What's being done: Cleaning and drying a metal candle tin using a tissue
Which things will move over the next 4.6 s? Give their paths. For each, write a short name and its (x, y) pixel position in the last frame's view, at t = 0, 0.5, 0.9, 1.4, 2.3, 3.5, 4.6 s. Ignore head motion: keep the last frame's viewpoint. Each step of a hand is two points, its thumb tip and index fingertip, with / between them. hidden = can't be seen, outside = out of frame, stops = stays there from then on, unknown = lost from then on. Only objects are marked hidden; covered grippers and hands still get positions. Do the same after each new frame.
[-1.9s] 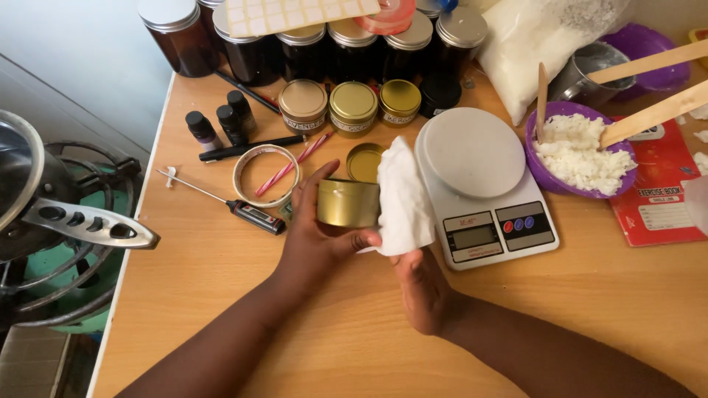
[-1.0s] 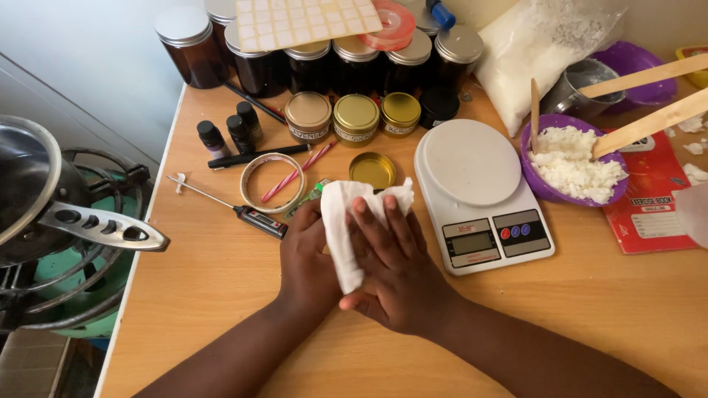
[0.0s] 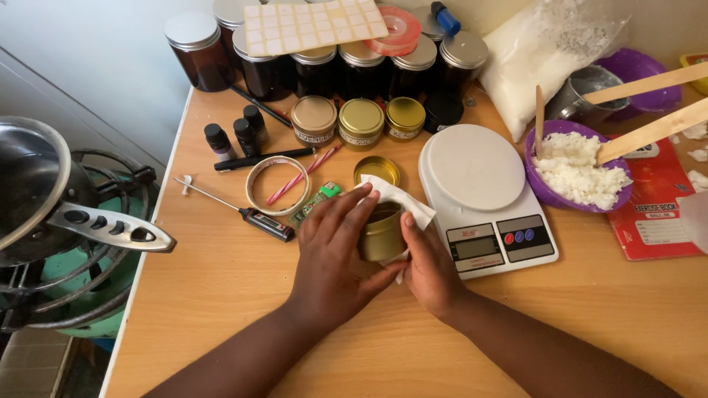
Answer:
open gold metal candle tin: (382, 232) (360, 238) (342, 233) (371, 250) (363, 260) (364, 258) (378, 239)
white tissue: (403, 203) (395, 217) (377, 236) (387, 210) (386, 221) (380, 222) (382, 198)
left hand: (406, 266)/(373, 191) (349, 236)/(331, 184) (347, 220)/(335, 188) (336, 228)/(336, 175) (320, 208)/(371, 188) (299, 208)/(337, 194) (396, 275)/(348, 172)
right hand: (408, 208)/(378, 198) (389, 276)/(367, 246) (373, 311)/(356, 244) (437, 217)/(370, 197) (401, 267)/(370, 217) (402, 220)/(367, 208) (416, 203)/(365, 203)

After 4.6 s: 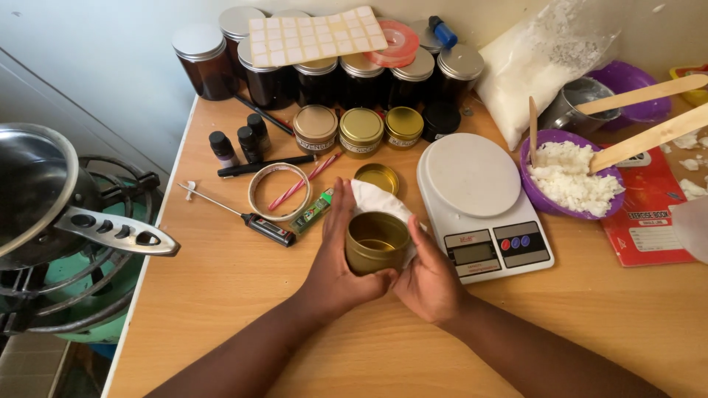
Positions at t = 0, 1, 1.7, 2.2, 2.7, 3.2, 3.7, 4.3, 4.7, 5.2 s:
open gold metal candle tin: (377, 243) (375, 242) (385, 222) (361, 215) (383, 225) (369, 217) (399, 229) (370, 215) (393, 226) (365, 213)
white tissue: (382, 203) (390, 213) (407, 199) (396, 224) (403, 201) (402, 213) (390, 189) (402, 214) (402, 195) (399, 216)
left hand: (395, 278)/(349, 178) (391, 271)/(344, 184) (388, 256)/(352, 190) (377, 236)/(336, 187) (359, 222)/(353, 186) (385, 237)/(349, 208) (392, 247)/(376, 208) (391, 237)/(357, 202) (396, 247)/(377, 208) (383, 231)/(349, 195)
right hand: (414, 208)/(365, 209) (428, 217)/(363, 210) (442, 206)/(374, 197) (403, 252)/(398, 283) (442, 206)/(379, 191) (433, 205)/(396, 239) (451, 205)/(397, 185) (423, 211)/(375, 234) (443, 193)/(384, 187) (421, 209)/(370, 199)

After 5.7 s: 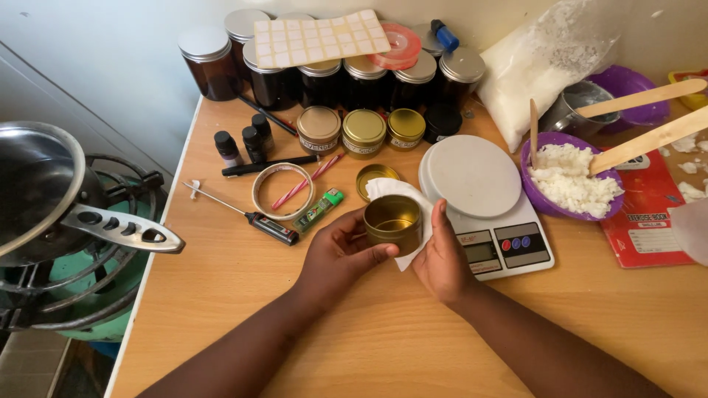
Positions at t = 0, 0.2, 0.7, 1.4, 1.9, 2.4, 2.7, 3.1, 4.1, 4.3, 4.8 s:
open gold metal candle tin: (393, 224) (391, 215) (390, 252) (396, 228) (379, 223) (381, 225) (383, 226) (397, 234) (384, 224) (386, 234) (377, 223)
white tissue: (409, 199) (413, 204) (374, 217) (394, 195) (408, 205) (371, 218) (415, 207) (396, 199) (435, 199) (445, 201) (402, 211)
left hand: (406, 250)/(386, 206) (385, 233)/(347, 204) (364, 216)/(368, 235) (387, 242)/(349, 213) (372, 231)/(371, 244) (353, 227)/(362, 234) (370, 229)/(371, 236) (381, 235)/(381, 240) (376, 238)/(373, 241) (390, 254)/(381, 239) (439, 335)/(429, 234)
right hand: (436, 198)/(394, 180) (431, 200)/(400, 178) (412, 210)/(369, 210) (429, 200)/(398, 195) (408, 226)/(392, 228) (362, 275)/(378, 204) (415, 227)/(381, 215) (431, 197)/(389, 191) (457, 218)/(444, 209) (449, 235)/(461, 218) (439, 206)/(406, 209)

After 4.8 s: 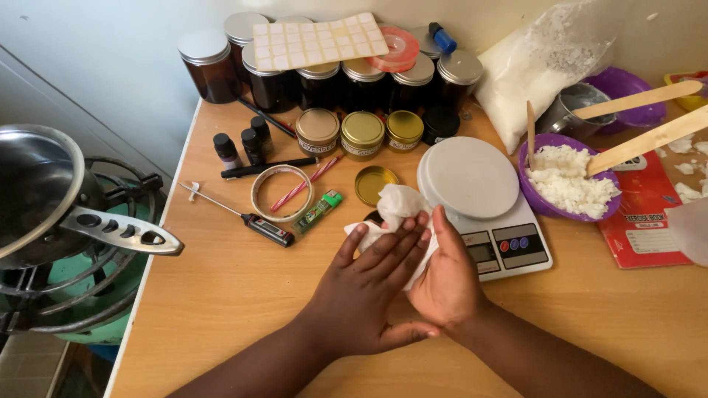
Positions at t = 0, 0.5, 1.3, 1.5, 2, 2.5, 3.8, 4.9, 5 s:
open gold metal candle tin: (375, 220) (375, 220) (375, 220) (383, 236) (353, 227) (360, 226) (361, 226) (369, 226) (368, 226)
white tissue: (400, 212) (402, 219) (461, 193) (461, 192) (376, 218) (379, 228) stops
left hand: (438, 336)/(428, 235) (432, 314)/(426, 248) (399, 273)/(366, 198) (399, 274)/(368, 200) (379, 246)/(361, 199) (372, 245)/(369, 201) (370, 245)/(368, 199) (378, 242)/(367, 205) (378, 240)/(366, 203)
right hand: (438, 207)/(405, 210) (428, 203)/(407, 213) (498, 188)/(467, 163) (457, 207)/(463, 187) (385, 269)/(367, 231) (358, 305)/(354, 252) (365, 292)/(358, 243) (359, 302)/(366, 255) (363, 297)/(355, 252)

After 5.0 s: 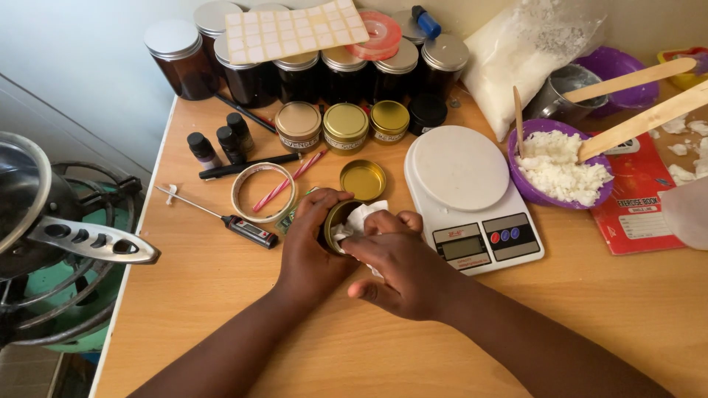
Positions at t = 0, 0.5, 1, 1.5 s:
open gold metal candle tin: (344, 227) (344, 230) (352, 229) (358, 235)
white tissue: (361, 222) (366, 218) (373, 220) (368, 269)
left hand: (364, 236)/(350, 199) (363, 240)/(355, 201) (362, 240)/(358, 199) (377, 247)/(365, 200)
right hand: (348, 298)/(341, 250) (328, 294)/(348, 252) (322, 290)/(363, 254) (364, 250)/(370, 277)

